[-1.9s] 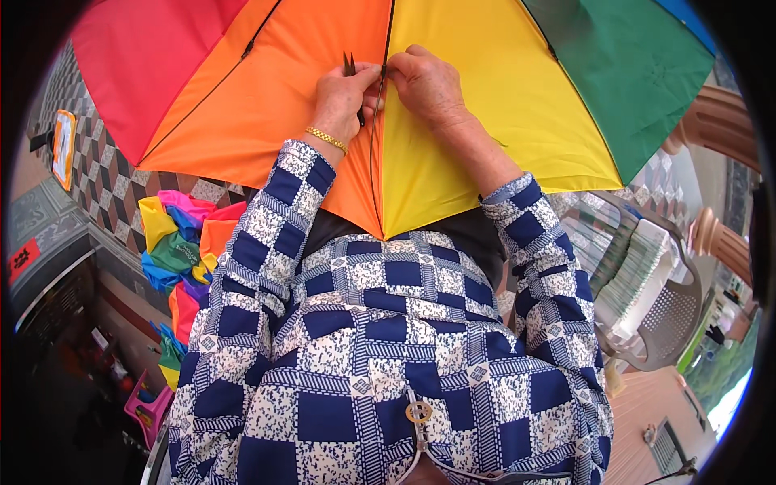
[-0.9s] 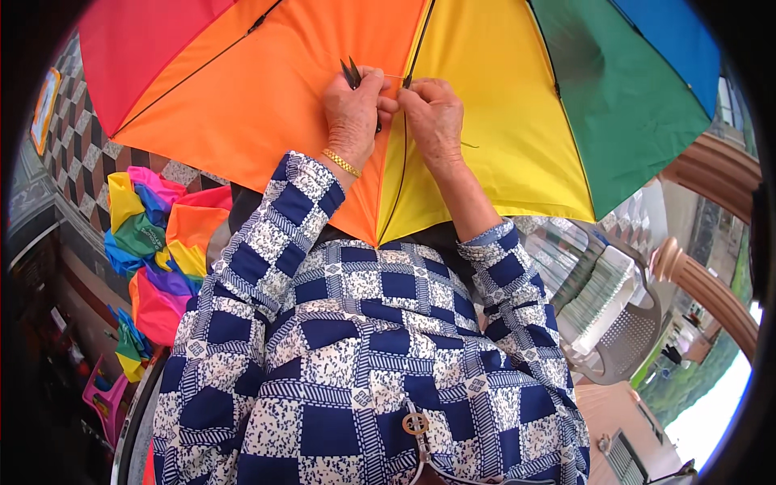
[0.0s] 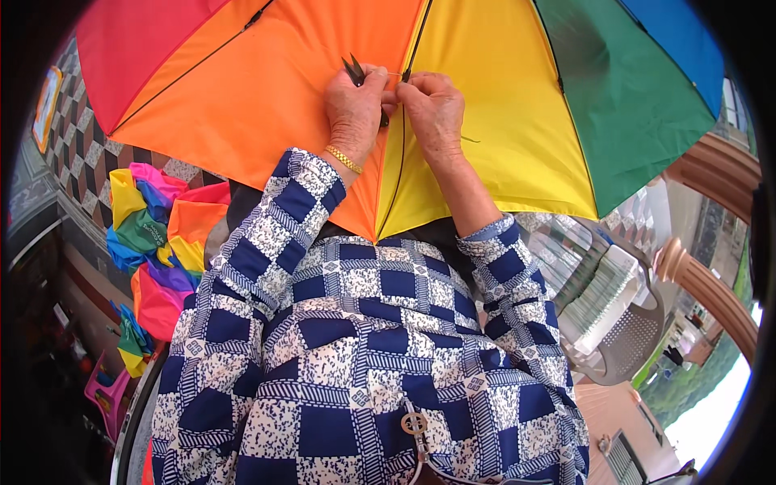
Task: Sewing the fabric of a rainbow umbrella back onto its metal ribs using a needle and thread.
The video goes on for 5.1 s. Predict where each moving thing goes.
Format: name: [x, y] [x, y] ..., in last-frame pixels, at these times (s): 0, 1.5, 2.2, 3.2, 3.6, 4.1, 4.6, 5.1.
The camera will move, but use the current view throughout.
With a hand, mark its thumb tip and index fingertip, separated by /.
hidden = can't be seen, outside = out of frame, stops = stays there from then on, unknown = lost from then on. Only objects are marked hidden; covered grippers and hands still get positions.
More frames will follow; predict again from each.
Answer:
sewing needle with thread: [396, 74] [406, 79] [492, 72] [413, 83] [408, 75] [421, 77] [408, 75] [413, 80]
right hand: [404, 88]/[405, 90] [416, 79]/[416, 78] [507, 84]/[496, 88] [424, 87]/[423, 85] [416, 78]/[413, 75] [430, 84]/[431, 79] [423, 88]/[424, 87] [420, 96]/[418, 99]

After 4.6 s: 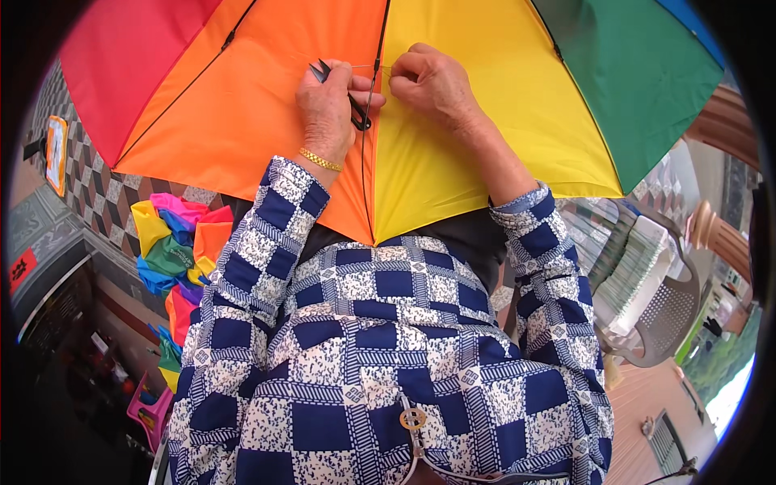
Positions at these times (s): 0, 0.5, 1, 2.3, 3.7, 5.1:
left hand: [347, 64]/[347, 67] [349, 65]/[352, 67] [352, 69]/[356, 73] [351, 74]/[357, 76] [352, 73]/[358, 77] [375, 70]/[374, 83]
right hand: [401, 76]/[402, 76] [397, 85]/[398, 89] [378, 86]/[388, 96] [391, 88]/[397, 95] [384, 91]/[388, 93] [398, 90]/[404, 90]

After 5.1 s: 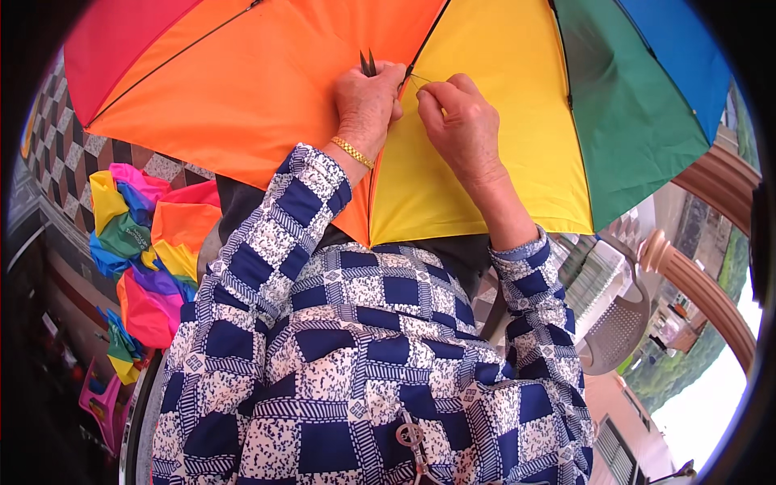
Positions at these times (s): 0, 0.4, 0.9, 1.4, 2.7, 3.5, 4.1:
black thread snips: [371, 76] [372, 76] [372, 78] [372, 79] [369, 88] [376, 70] [391, 64]
sewing needle with thread: [417, 80] [416, 73] [417, 76] [424, 83] [522, 87] [498, 54] [541, 62]
left hand: [403, 67]/[398, 80] [404, 69]/[400, 77] [401, 66]/[397, 71] [402, 68]/[397, 75] [387, 63]/[387, 72] [404, 83]/[386, 82] [416, 80]/[401, 78]
right hand: [425, 95]/[428, 95] [425, 77]/[424, 76] [426, 78]/[423, 76] [432, 97]/[433, 94] [524, 95]/[525, 96] [501, 64]/[498, 73] [535, 69]/[526, 65]

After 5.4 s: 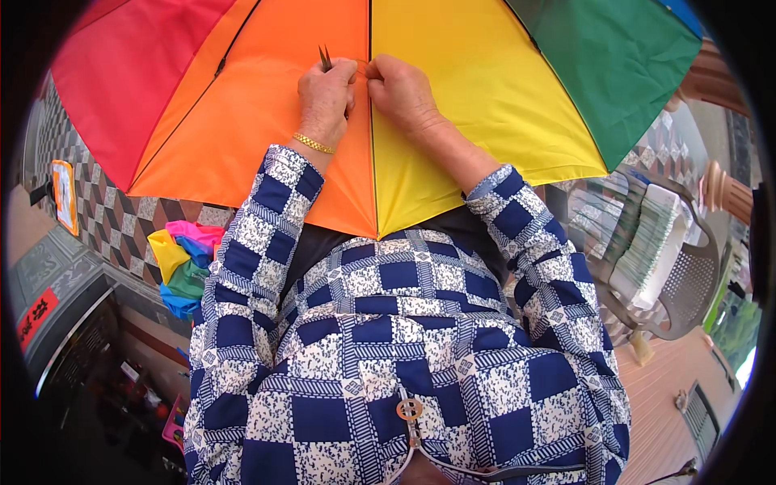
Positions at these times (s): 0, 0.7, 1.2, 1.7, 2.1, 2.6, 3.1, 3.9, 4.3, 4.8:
rainbow umbrella: [370, 73] [366, 79] [360, 79] [351, 76] [359, 74] [362, 79] [357, 82] stops
black thread snips: [330, 70] [352, 74] [355, 70] [350, 72] [333, 64] [331, 69] [323, 72] [321, 72] [320, 72] [329, 73]
sewing needle with thread: [369, 65] [413, 50] [416, 56] [429, 34] [374, 72] [363, 72] [362, 71] [357, 77] [367, 70] [361, 69]
left hand: [357, 64]/[353, 68] [362, 74]/[353, 77] [360, 78]/[347, 74] [351, 79]/[343, 70] [357, 71]/[350, 74] [358, 71]/[353, 76] [343, 64]/[342, 66] [342, 64]/[340, 69] [343, 66]/[342, 70] [351, 71]/[351, 74]
right hand: [374, 75]/[373, 70] [419, 48]/[412, 47] [413, 61]/[408, 65] [429, 38]/[421, 41] [384, 79]/[378, 77] [365, 81]/[363, 71] [372, 69]/[367, 71] [364, 78]/[367, 72] [371, 67]/[371, 64] [367, 65]/[364, 62]

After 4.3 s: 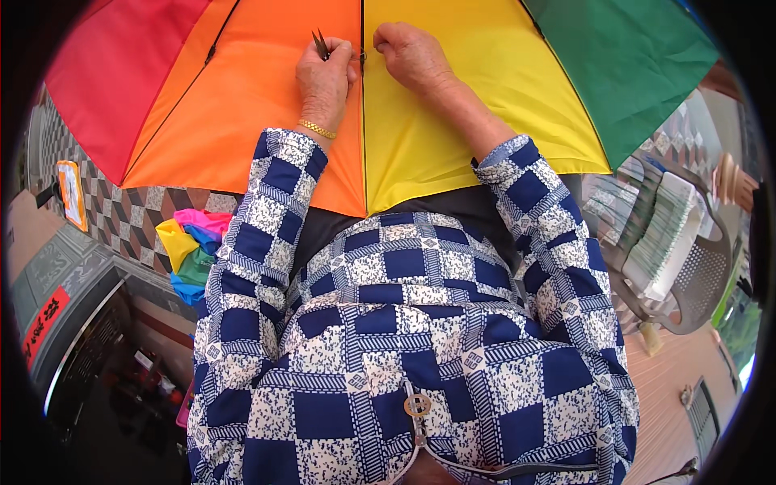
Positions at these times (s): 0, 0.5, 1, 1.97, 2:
sewing needle with thread: [375, 48] [369, 47] [364, 53] stops
right hand: [379, 45]/[379, 42] [375, 43]/[372, 40] [368, 58]/[369, 57] stops

